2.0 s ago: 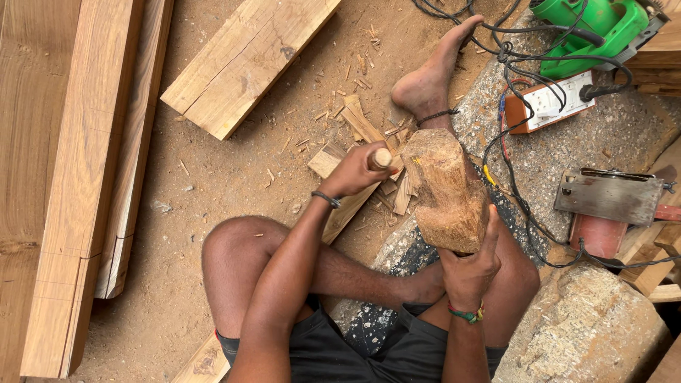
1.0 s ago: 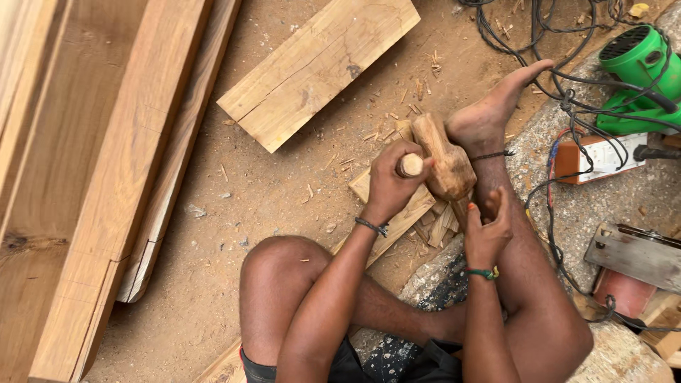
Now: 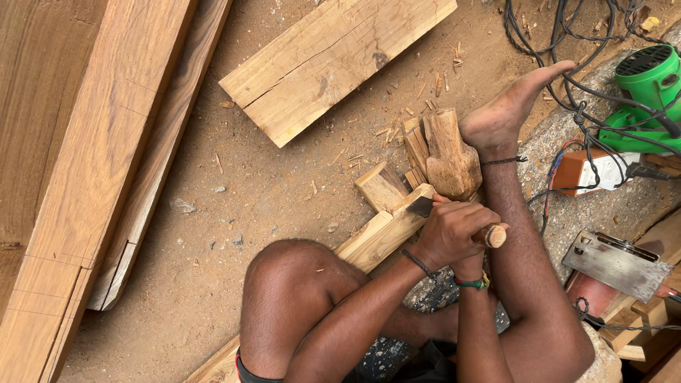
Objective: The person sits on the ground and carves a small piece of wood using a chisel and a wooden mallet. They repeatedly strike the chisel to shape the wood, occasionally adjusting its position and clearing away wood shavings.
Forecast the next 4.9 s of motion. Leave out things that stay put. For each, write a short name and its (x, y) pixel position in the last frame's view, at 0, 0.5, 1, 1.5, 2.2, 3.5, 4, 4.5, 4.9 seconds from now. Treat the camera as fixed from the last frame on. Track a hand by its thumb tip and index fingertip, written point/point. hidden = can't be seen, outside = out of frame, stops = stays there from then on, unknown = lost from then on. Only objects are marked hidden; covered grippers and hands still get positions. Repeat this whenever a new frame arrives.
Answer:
wood-handled chisel: (460, 221) (412, 199) (407, 206) (418, 208) (404, 201) hidden hidden (460, 217) (451, 215)
left hand: (504, 227)/(492, 222) (443, 201)/(428, 198) (437, 205)/(420, 203) (447, 210)/(431, 205) (432, 202)/(420, 198) (448, 209)/(442, 201) (457, 208)/(450, 195) (497, 224)/(488, 210) (500, 223)/(487, 213)
right hand: (436, 215)/(443, 199) (426, 207)/(426, 205) (423, 205)/(420, 197) (428, 203)/(426, 200) (502, 204)/(499, 195) (489, 208)/(449, 178) (423, 184)/(412, 192) (607, 175)/(566, 157) (489, 185)/(461, 185)

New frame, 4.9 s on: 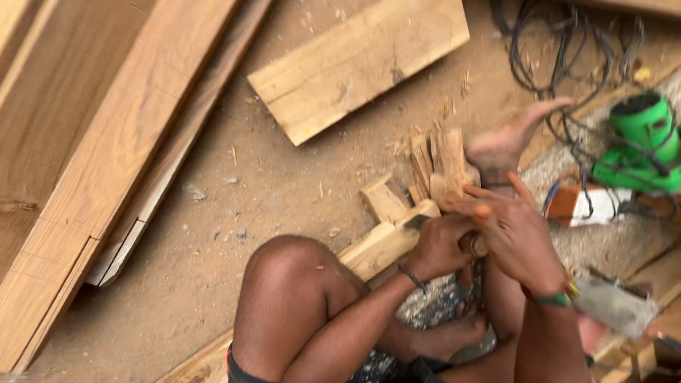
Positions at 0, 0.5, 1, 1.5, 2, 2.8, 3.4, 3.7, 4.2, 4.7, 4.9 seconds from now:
wood-handled chisel: (442, 232) (433, 229) (442, 223) (430, 226) (473, 252) (463, 238) stops
left hand: (486, 246)/(476, 235) (476, 250)/(471, 244) (483, 244)/(476, 235) (486, 251)/(478, 239) (513, 292)/(509, 283) (506, 264)/(501, 257) (507, 265)/(501, 259) (513, 260)/(507, 249) (505, 261)/(499, 252) (512, 273)/(509, 262) (508, 268)/(501, 258)
right hand: (484, 202)/(457, 202) (465, 209)/(444, 216) (460, 214)/(450, 220) (458, 215)/(442, 221) (528, 296)/(494, 276) (485, 245)/(487, 249) (483, 246)/(487, 248) (479, 239)/(483, 233) (483, 219)/(470, 222) (511, 241)/(483, 238) (503, 237)/(481, 235)

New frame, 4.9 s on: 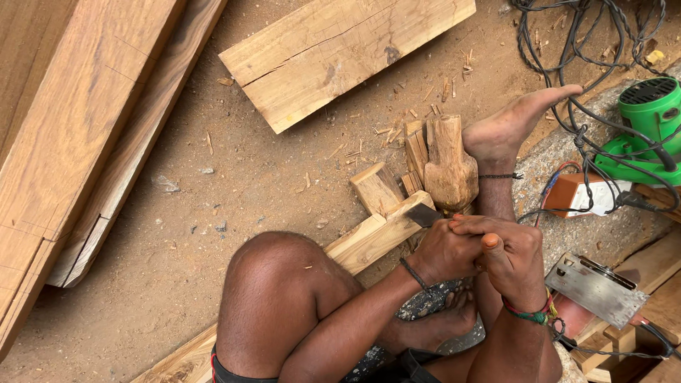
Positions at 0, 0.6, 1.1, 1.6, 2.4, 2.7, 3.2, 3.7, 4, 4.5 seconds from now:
wood-handled chisel: (441, 226) (448, 230) (431, 230) (414, 217) (412, 208) (366, 169) (414, 289) (474, 320) (486, 324) (455, 307)
long narrow wooden strip with notched end: (375, 237) (375, 237) (375, 237) (375, 237) (375, 237) (375, 237) (375, 237) (329, 149) (334, 158) (330, 138)
left hand: (487, 256)/(481, 246) (481, 238)/(475, 233) (467, 243)/(461, 232) (456, 240)/(451, 226) (432, 217)/(426, 215) (394, 170)/(383, 169) outside/(443, 355) (178, 261)/(160, 245) (197, 263)/(196, 256) (200, 268)/(198, 258)
right hand: (485, 233)/(462, 226) (533, 207)/(506, 187) (476, 241)/(450, 218) (435, 226)/(415, 212) (421, 207)/(401, 195) (486, 252)/(472, 213) (405, 288)/(398, 279) (455, 314)/(438, 315) (475, 309)/(456, 310) (439, 295)/(430, 298)

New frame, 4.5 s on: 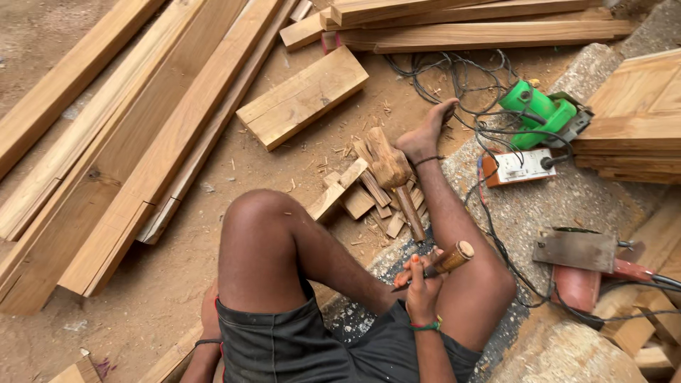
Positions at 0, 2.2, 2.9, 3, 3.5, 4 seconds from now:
wood-handled chisel: (436, 267) (485, 241) (414, 221) (391, 219) (336, 165) (384, 186)
long narrow wooden strip with notched end: (335, 190) (354, 239) (358, 189) (358, 189) (369, 208) (354, 220)
left hand: (237, 288)/(238, 285) (312, 248)/(308, 244) (341, 197)/(326, 151) (412, 224)/(414, 180) (361, 171)/(349, 159) (400, 194)/(391, 190)
right hand: (416, 256)/(413, 264) (461, 205)/(466, 209) (394, 212)/(392, 215) (369, 221)/(373, 211) (357, 229)/(379, 194) (412, 206)/(419, 204)

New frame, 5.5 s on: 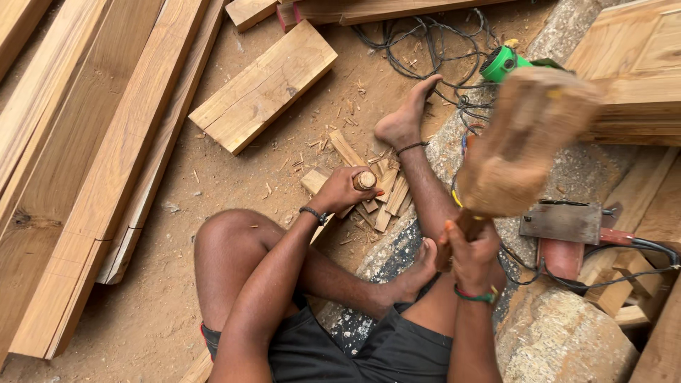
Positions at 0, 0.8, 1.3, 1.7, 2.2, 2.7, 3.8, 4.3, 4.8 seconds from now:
wooden mallet: (514, 160) (612, 227) (479, 227) (477, 248) (449, 247) (484, 227) (454, 236) (451, 233) (472, 238)
wood-handled chisel: (364, 182) (361, 182) (354, 183) (320, 145) (177, 265) outside outside (1, 333) (293, 176)
long narrow wooden strip with notched end: (320, 227) (320, 227) (320, 227) (320, 227) (320, 227) (333, 213) (325, 205) (333, 214) (333, 214)
left hand: (380, 194)/(370, 187) (379, 196)/(369, 188) (372, 191)/(362, 187) (342, 154)/(320, 128) (209, 266)/(184, 237) outside outside (84, 311)/(33, 311) (300, 163)/(285, 143)
right hand: (450, 222)/(459, 215) outside (451, 272)/(470, 262) (456, 295)/(471, 292) (445, 294)/(459, 289) (459, 284)/(465, 283) (453, 290)/(466, 285) (445, 288)/(452, 289) (456, 290)/(458, 290)

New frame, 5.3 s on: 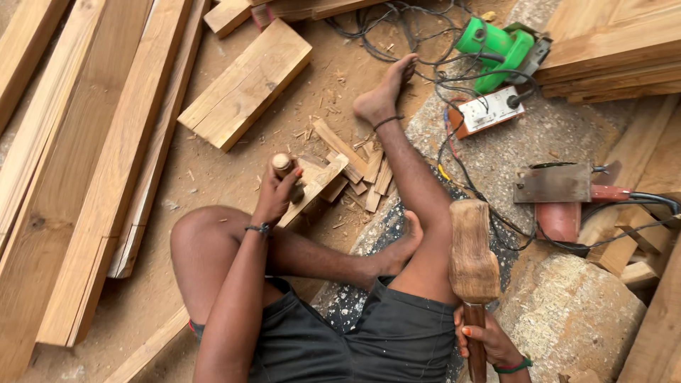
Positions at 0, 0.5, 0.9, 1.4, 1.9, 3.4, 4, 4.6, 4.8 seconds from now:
wooden mallet: (473, 266) (481, 269) (502, 278) (484, 280) (506, 280) (490, 275) (594, 282) (607, 199) (403, 187)
wood-handled chisel: (286, 173) (289, 171) (296, 192) (349, 167) (311, 169) (307, 191) (321, 189) (332, 187) (336, 187)
left hand: (295, 168)/(289, 158) (294, 166)/(297, 153) (320, 193)/(304, 186) (359, 165)/(352, 159) (336, 172)/(327, 170) (333, 196)/(322, 192) (345, 194)/(336, 190) (353, 195)/(341, 190) (352, 196)/(341, 189)
right hand: (464, 323)/(457, 319) (475, 321)/(478, 322) (474, 324)/(477, 321) (456, 326)/(461, 324) (472, 324)/(473, 319) (462, 307)/(476, 314) (499, 251)/(516, 250) (555, 212)/(577, 203) (414, 216)/(422, 204)

